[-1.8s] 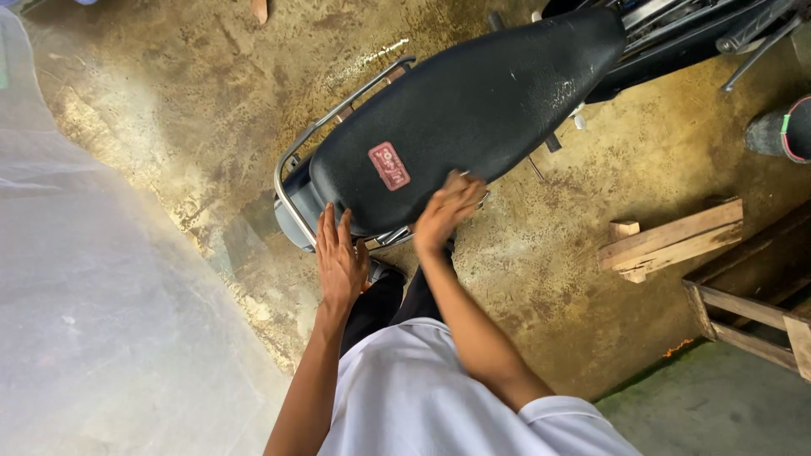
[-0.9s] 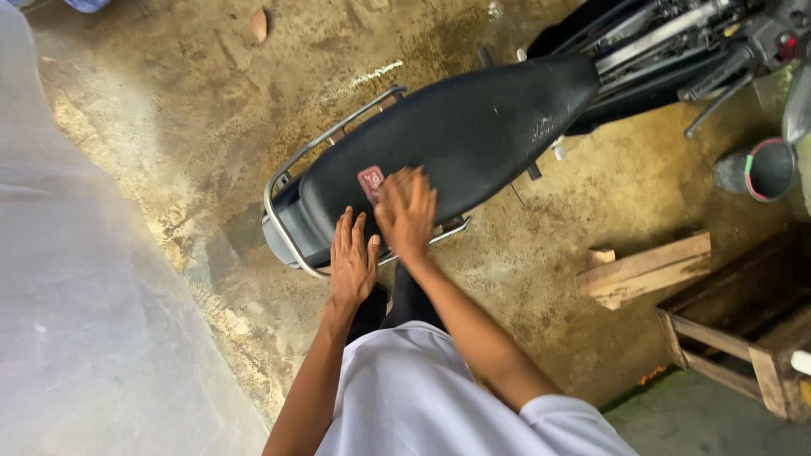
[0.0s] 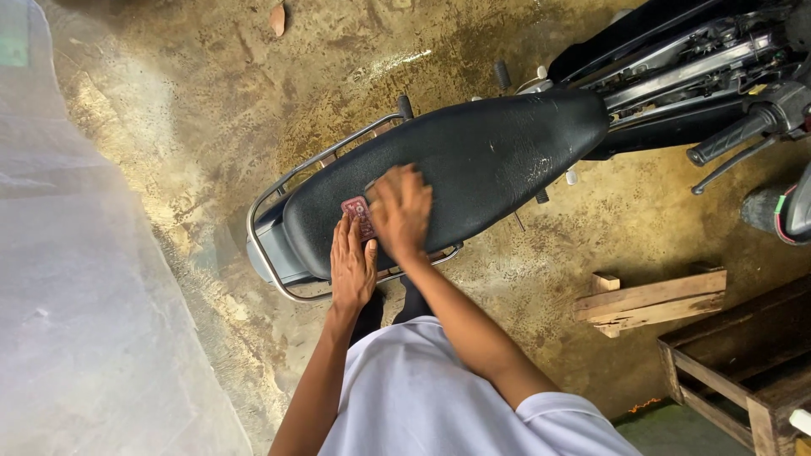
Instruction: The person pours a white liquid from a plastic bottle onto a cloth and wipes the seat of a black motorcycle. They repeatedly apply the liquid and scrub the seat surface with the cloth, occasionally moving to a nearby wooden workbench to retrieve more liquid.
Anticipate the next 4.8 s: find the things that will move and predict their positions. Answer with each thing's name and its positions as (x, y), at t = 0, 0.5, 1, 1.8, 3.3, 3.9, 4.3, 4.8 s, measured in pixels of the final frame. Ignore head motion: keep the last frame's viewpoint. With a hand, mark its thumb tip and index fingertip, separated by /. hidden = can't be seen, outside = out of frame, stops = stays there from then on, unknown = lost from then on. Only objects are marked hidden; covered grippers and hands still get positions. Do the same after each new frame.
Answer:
brown cloth: (394, 187) (402, 159) (342, 209) (292, 245) (249, 253) (274, 261) (278, 244) (271, 251)
left hand: (372, 241)/(358, 219) (340, 242)/(326, 219) (319, 235)/(304, 200) (281, 248)/(258, 231) (203, 281)/(246, 242) (208, 251)/(295, 231) (215, 242)/(244, 217) (290, 299)/(286, 253)
right hand: (379, 197)/(381, 178) (390, 170)/(393, 147) (367, 172)/(342, 174) (298, 244)/(299, 226) (295, 249)/(307, 243) (285, 283)/(301, 258) (348, 280)/(331, 255) (298, 226)/(280, 230)

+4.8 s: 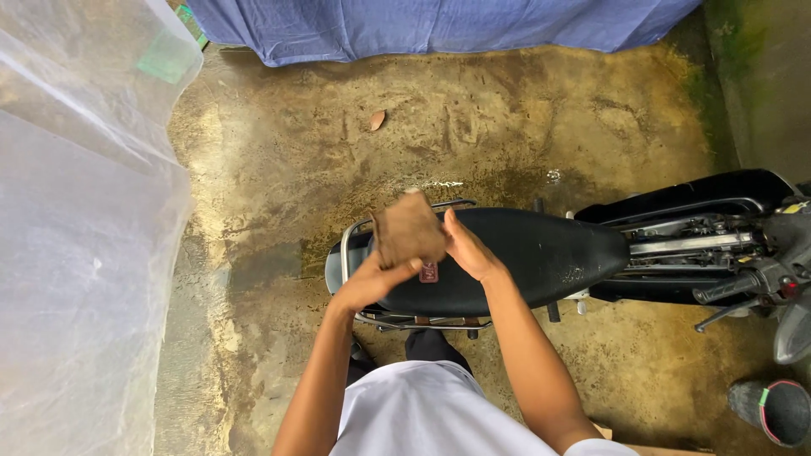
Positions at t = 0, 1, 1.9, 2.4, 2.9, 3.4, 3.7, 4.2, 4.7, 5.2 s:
brown cloth: (411, 231) (445, 216) (418, 286) (426, 260) (439, 268) (437, 254) (439, 247) (433, 232) (413, 226) (459, 210)
left hand: (425, 261)/(416, 238) (431, 290)/(436, 287) (403, 232)/(416, 235) (409, 245)/(426, 246) (435, 281)/(439, 266) (403, 262)/(388, 240) (384, 271)/(375, 245) (385, 263)/(358, 250) stops
right hand: (443, 216)/(415, 222) (463, 146)/(459, 132) (436, 359)/(413, 365) (442, 238)/(435, 220) (444, 225)/(448, 211) (466, 241)/(482, 212) (421, 270)/(402, 256) (405, 241)/(394, 225) (418, 261)/(394, 238) (453, 224)/(445, 209)

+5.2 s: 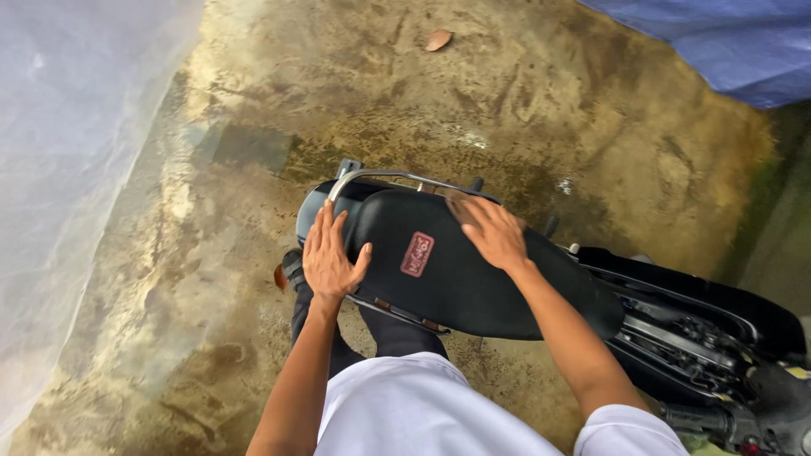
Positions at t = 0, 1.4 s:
brown cloth: (478, 215) (527, 248)
right hand: (463, 230)/(463, 207) (500, 232)/(508, 213)

